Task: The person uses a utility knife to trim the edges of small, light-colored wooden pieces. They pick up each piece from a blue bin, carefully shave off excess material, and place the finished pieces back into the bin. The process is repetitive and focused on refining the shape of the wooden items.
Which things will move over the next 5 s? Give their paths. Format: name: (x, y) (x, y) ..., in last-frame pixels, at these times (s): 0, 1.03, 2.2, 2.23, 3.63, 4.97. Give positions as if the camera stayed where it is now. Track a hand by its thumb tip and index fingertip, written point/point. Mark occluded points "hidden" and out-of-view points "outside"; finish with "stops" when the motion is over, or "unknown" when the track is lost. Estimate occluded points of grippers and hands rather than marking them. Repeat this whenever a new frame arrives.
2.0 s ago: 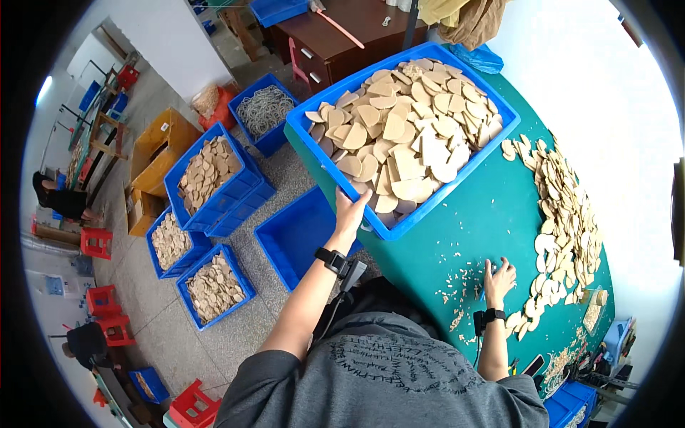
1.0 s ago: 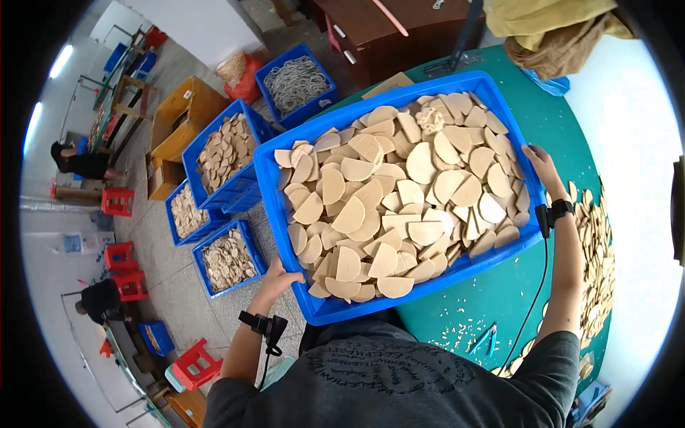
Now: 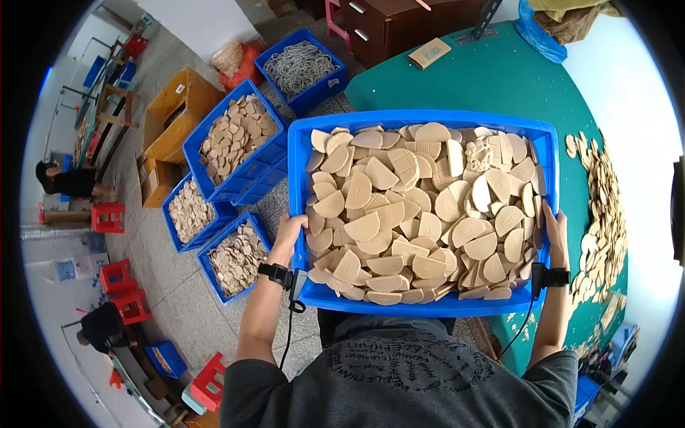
large blue plastic bin: (423, 212) (376, 260) (391, 262) (391, 262) (389, 267) (394, 268)
pile of half-round wooden pieces: (423, 212) (375, 260) (390, 248) (389, 245) (382, 247) (381, 240)
left hand: (305, 221)/(303, 221) (289, 250)/(292, 249) (345, 213)/(344, 218) (343, 213)/(342, 218) (331, 224)/(331, 230) (337, 231)/(329, 247)
right hand: (546, 201)/(544, 216) (463, 266)/(461, 273) (459, 289)/(459, 294) (458, 289)/(458, 294) (464, 270)/(465, 279) (476, 252)/(482, 262)

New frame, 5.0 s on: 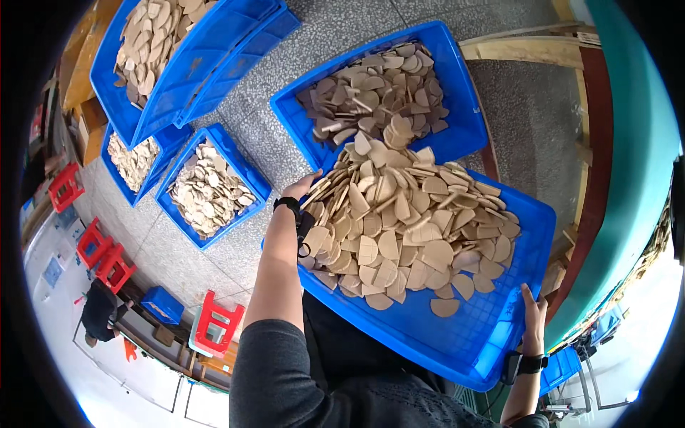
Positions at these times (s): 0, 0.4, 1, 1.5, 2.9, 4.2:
large blue plastic bin: (415, 265) (419, 263) (425, 267) (425, 269) (425, 269) (430, 251)
pile of half-round wooden pieces: (398, 209) (399, 196) (402, 208) (401, 208) (383, 186) (387, 149)
left hand: (325, 170)/(314, 183) (334, 164)/(324, 173) (336, 164)/(328, 172) (333, 169)/(334, 174) (330, 168)/(324, 177) (323, 174)/(289, 164)
right hand: (526, 286)/(525, 289) (533, 286)/(532, 289) (542, 293)/(538, 297) (548, 298)/(543, 301) (567, 292)/(555, 296) (546, 287)/(534, 276)

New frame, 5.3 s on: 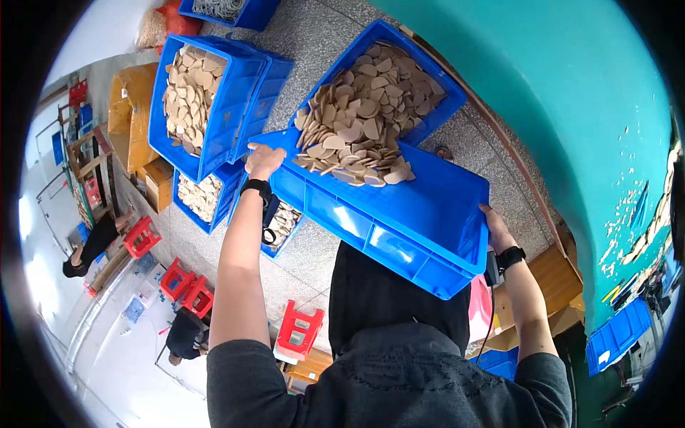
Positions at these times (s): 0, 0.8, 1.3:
large blue plastic bin: (380, 209) (395, 208) (397, 221)
pile of half-round wooden pieces: (359, 120) (394, 100) (398, 99)
left hand: (283, 155)/(246, 147) (292, 145)/(250, 133) (288, 149)/(243, 139)
right hand: (481, 205)/(472, 208) (498, 210)/(484, 214) (496, 222)/(481, 229)

